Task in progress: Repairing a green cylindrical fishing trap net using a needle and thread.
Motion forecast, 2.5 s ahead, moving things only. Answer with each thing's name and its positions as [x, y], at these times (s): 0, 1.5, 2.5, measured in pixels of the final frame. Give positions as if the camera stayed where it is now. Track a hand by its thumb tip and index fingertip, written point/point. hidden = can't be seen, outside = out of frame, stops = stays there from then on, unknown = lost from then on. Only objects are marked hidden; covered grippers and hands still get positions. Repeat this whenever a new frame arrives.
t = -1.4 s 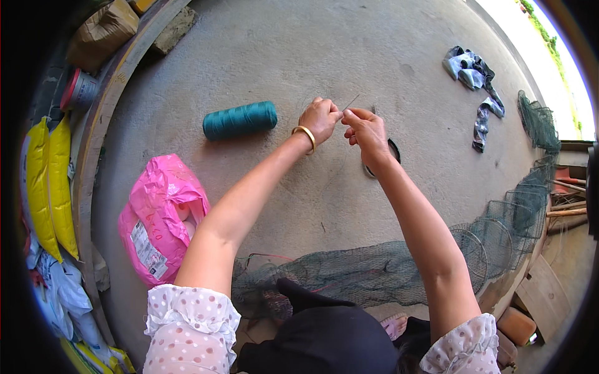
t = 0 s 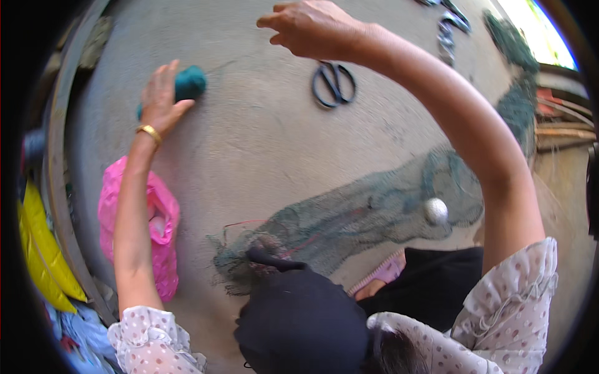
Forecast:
green fishing trap net: [426, 192] [473, 194] [487, 175]
teal thread spool: [178, 89] [201, 95] [201, 95]
left hand: [183, 97]/[173, 61] [312, 179]/[334, 141] [474, 174]/[463, 175]
right hand: [276, 39]/[267, 27] [458, 194]/[464, 193] [460, 195]/[463, 192]

